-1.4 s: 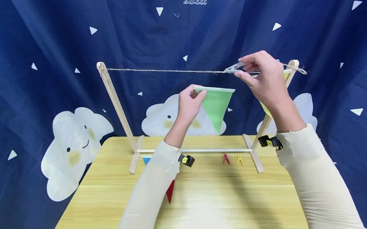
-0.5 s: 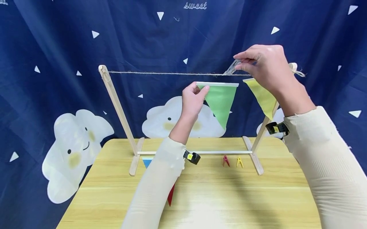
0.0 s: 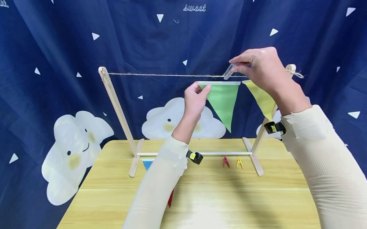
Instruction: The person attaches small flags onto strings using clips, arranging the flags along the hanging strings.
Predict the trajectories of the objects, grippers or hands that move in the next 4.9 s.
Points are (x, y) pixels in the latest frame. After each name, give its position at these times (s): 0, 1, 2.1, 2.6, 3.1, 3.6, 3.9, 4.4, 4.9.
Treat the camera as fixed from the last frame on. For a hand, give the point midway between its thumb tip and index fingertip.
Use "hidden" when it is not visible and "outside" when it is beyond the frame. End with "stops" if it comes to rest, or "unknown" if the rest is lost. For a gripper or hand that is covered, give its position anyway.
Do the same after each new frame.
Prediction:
left hand: (210, 85) (210, 82) (210, 82) (210, 84) (208, 88) (202, 94) (198, 99) (192, 106) (187, 114)
right hand: (231, 65) (229, 69) (227, 74) (227, 72) (230, 70) (235, 74) (234, 80) (236, 97) (234, 113)

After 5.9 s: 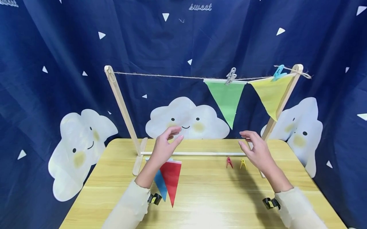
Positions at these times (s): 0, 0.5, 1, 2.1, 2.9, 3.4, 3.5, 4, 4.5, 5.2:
left hand: (181, 133) (176, 141) (170, 148) (162, 160) (162, 160) (162, 161) (162, 161) (162, 162) (162, 163) (165, 162)
right hand: (240, 139) (241, 147) (242, 155) (242, 165) (242, 167) stops

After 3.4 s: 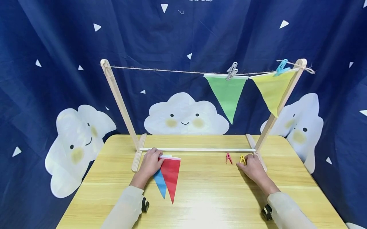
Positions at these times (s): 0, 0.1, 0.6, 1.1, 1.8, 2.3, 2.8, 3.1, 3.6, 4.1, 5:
red triangular flag: (170, 173) (170, 173) (171, 173) (171, 173) (173, 174) (176, 172) (175, 171) (176, 171) (177, 168) (176, 164) (176, 154)
yellow clothespin: (243, 160) (243, 160) (243, 159) (242, 159) (243, 159) (243, 159) (241, 157) (240, 155) (235, 150) (229, 145) (220, 137)
left hand: (162, 158) (161, 157) (161, 159) (161, 160) (164, 159) (165, 158) (165, 156) (166, 155) (166, 153) (166, 149) (167, 141)
right hand: (242, 164) (241, 164) (242, 163) (242, 164) (243, 164) (243, 164) (242, 160) (241, 157) (236, 152) (230, 146) (222, 138)

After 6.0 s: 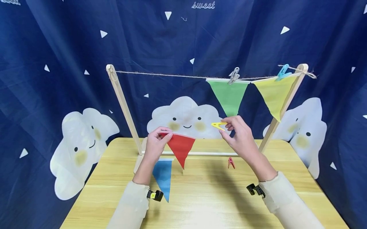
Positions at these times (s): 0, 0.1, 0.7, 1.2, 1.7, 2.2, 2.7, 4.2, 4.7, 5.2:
red triangular flag: (181, 146) (180, 145) (181, 137) (183, 130) (184, 125) (185, 117) (185, 110) (189, 99) (190, 97) (191, 96)
yellow clothespin: (219, 125) (219, 124) (216, 111) (213, 101) (211, 92) (208, 78) (207, 68) (195, 70) (195, 73) (194, 76)
left hand: (171, 133) (171, 132) (172, 121) (171, 114) (171, 107) (172, 100) (172, 92) (175, 80) (176, 78) (177, 77)
right hand: (221, 127) (221, 125) (217, 112) (216, 101) (213, 91) (210, 77) (208, 65) (195, 64) (195, 67) (194, 69)

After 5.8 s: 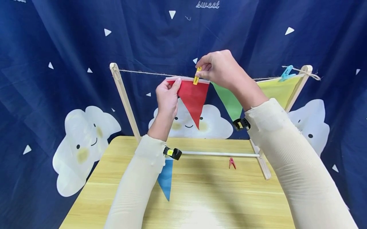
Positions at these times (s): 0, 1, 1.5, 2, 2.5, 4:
left hand: (179, 76) (178, 78) (178, 78) (176, 86) (170, 96) (170, 132)
right hand: (196, 71) (196, 70) (198, 69) (205, 74) (217, 91) (225, 142)

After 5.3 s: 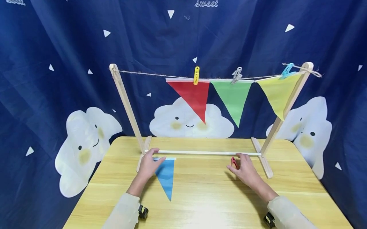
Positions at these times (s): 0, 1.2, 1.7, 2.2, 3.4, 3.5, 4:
left hand: (160, 154) (157, 159) (157, 160) (157, 161) stops

